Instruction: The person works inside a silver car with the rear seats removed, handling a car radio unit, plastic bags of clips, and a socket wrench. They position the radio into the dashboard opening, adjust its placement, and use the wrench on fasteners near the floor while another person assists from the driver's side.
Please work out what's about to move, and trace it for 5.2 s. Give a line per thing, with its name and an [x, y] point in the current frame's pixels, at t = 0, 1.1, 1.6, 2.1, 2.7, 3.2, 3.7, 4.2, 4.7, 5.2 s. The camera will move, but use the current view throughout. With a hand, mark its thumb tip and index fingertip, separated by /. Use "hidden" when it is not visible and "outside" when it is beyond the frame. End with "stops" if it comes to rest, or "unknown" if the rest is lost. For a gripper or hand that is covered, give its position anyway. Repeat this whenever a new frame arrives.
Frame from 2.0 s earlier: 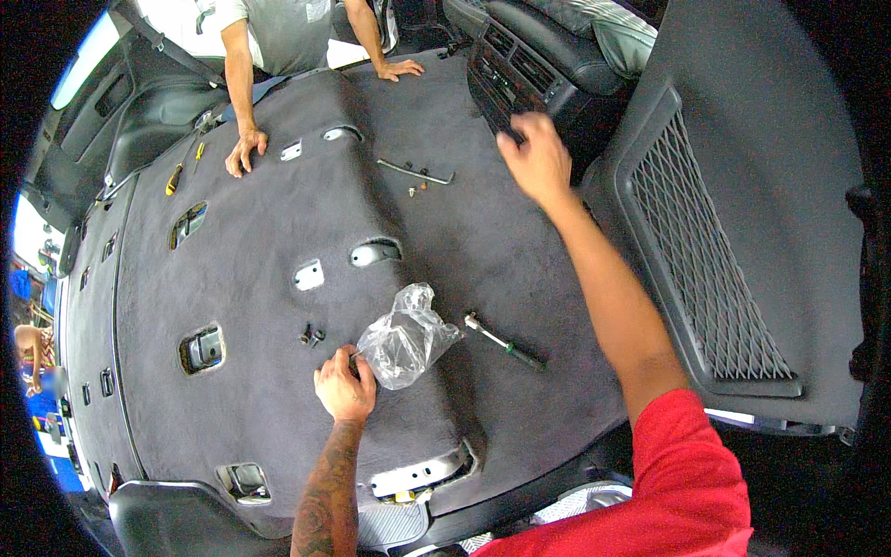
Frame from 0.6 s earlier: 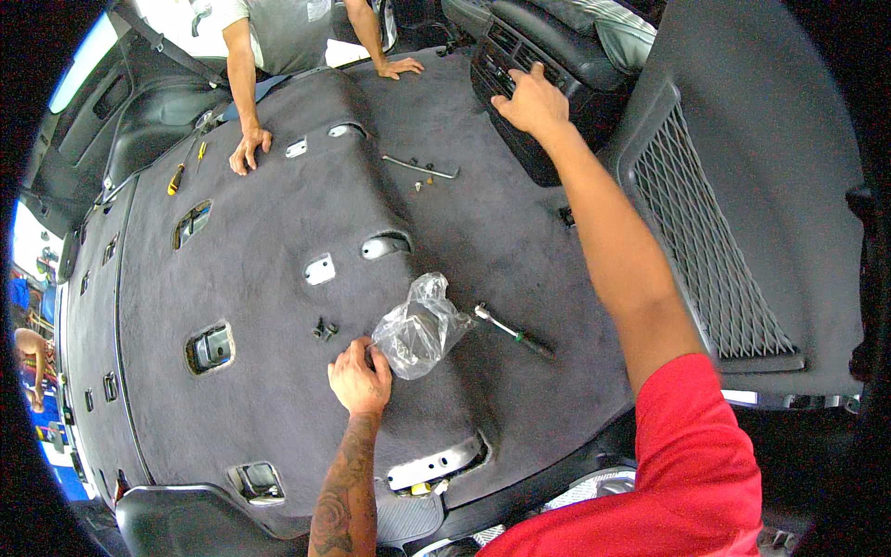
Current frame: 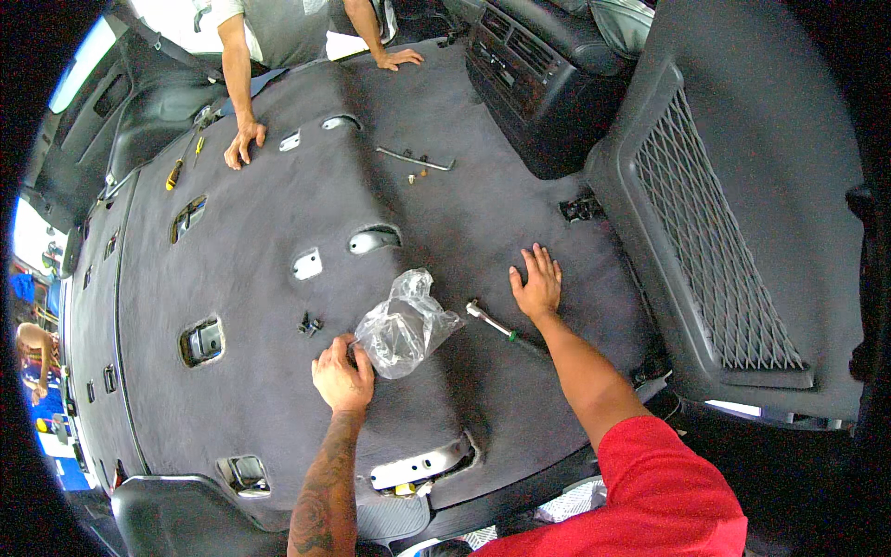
clear plastic bag: [404, 329] [274, 253] [302, 230] stops
left hand: [357, 345]/[351, 340] [274, 305]/[272, 304] [413, 268]/[411, 261] [493, 317]/[488, 319] [497, 349]/[492, 352] [491, 346]/[486, 346] [488, 347]/[493, 349] [485, 342]/[494, 345] [488, 358]/[493, 350] [493, 350]/[488, 351]
right hand: [513, 270]/[527, 250] [512, 272]/[525, 251] [519, 274]/[532, 252] [526, 277]/[538, 256] [525, 284]/[537, 261] [527, 283]/[539, 260] [531, 285]/[542, 262] [532, 284]/[543, 261] [528, 286]/[538, 262] [522, 280]/[532, 259]

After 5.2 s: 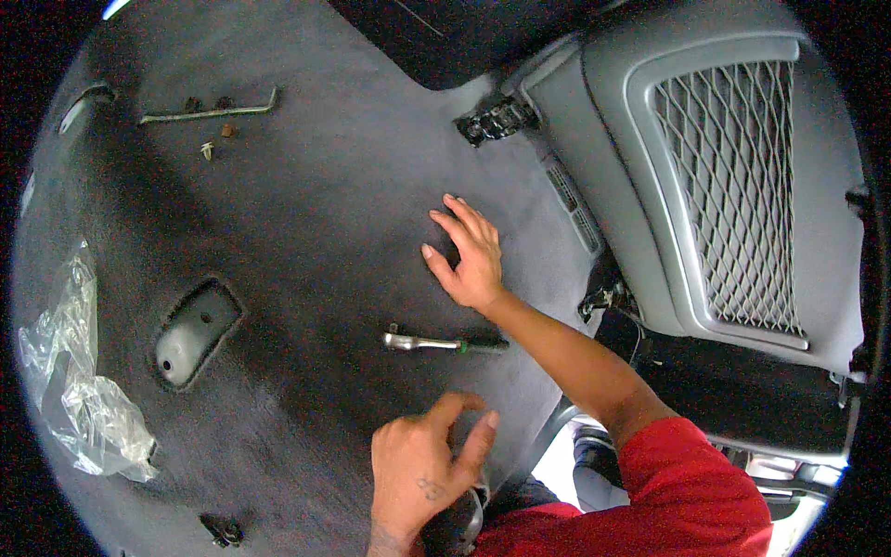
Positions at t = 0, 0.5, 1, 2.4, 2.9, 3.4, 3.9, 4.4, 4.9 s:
ratchet wrench with green and black handle: [447, 344] [447, 344] [457, 347] [453, 343] [457, 347] [464, 351] [470, 355] [455, 343] [456, 350]
left hand: [493, 418]/[475, 411] [465, 387]/[447, 390] [447, 370]/[428, 381] [452, 367]/[422, 366] [448, 373]/[422, 377] [449, 371]/[420, 373] [452, 368]/[422, 364] [439, 348]/[422, 346] [282, 363]/[296, 344]
right hand: [430, 248]/[437, 214] [415, 245]/[426, 205] [405, 235]/[418, 197] [466, 340]/[481, 319] [463, 342]/[479, 324] [468, 341]/[480, 325] [471, 337]/[479, 324] [471, 334]/[480, 321] [476, 282]/[479, 272]

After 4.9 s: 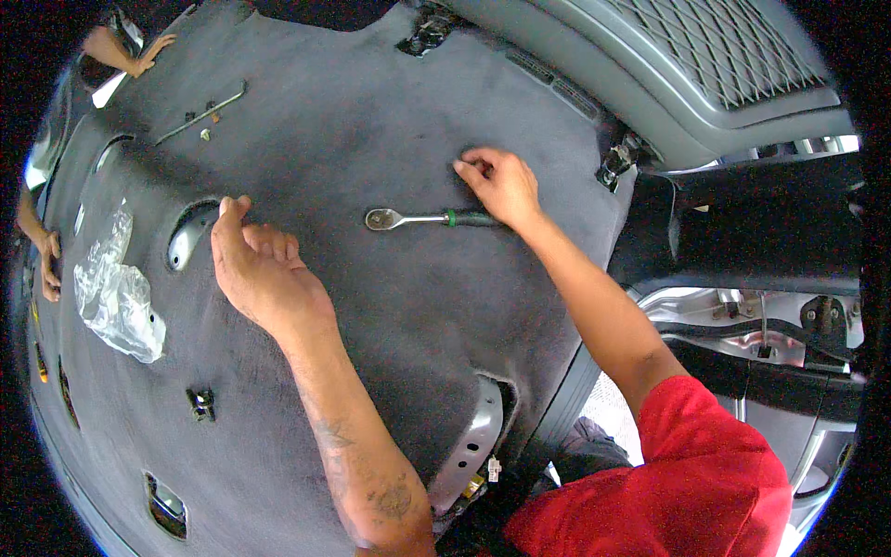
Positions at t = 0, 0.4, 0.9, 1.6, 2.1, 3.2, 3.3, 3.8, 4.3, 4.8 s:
small metal socket: hidden hidden hidden hidden hidden [284, 221] [254, 232] [136, 286] [75, 327] [75, 327]
left hand: [224, 205]/[242, 200] [226, 204]/[246, 201] [225, 207]/[242, 199] [233, 209]/[247, 206] [244, 203]/[260, 206] [227, 231]/[257, 181] [260, 221]/[257, 183] [100, 401]/[99, 391] [75, 352]/[72, 361] [311, 436]/[266, 436]
right hand: [461, 167]/[467, 161] [427, 143]/[433, 138] [464, 205]/[466, 214] [482, 246]/[450, 217] outside [385, 162]/[402, 112] [382, 159]/[400, 111] [382, 159]/[396, 113] [378, 164]/[396, 117] [374, 159]/[389, 110]

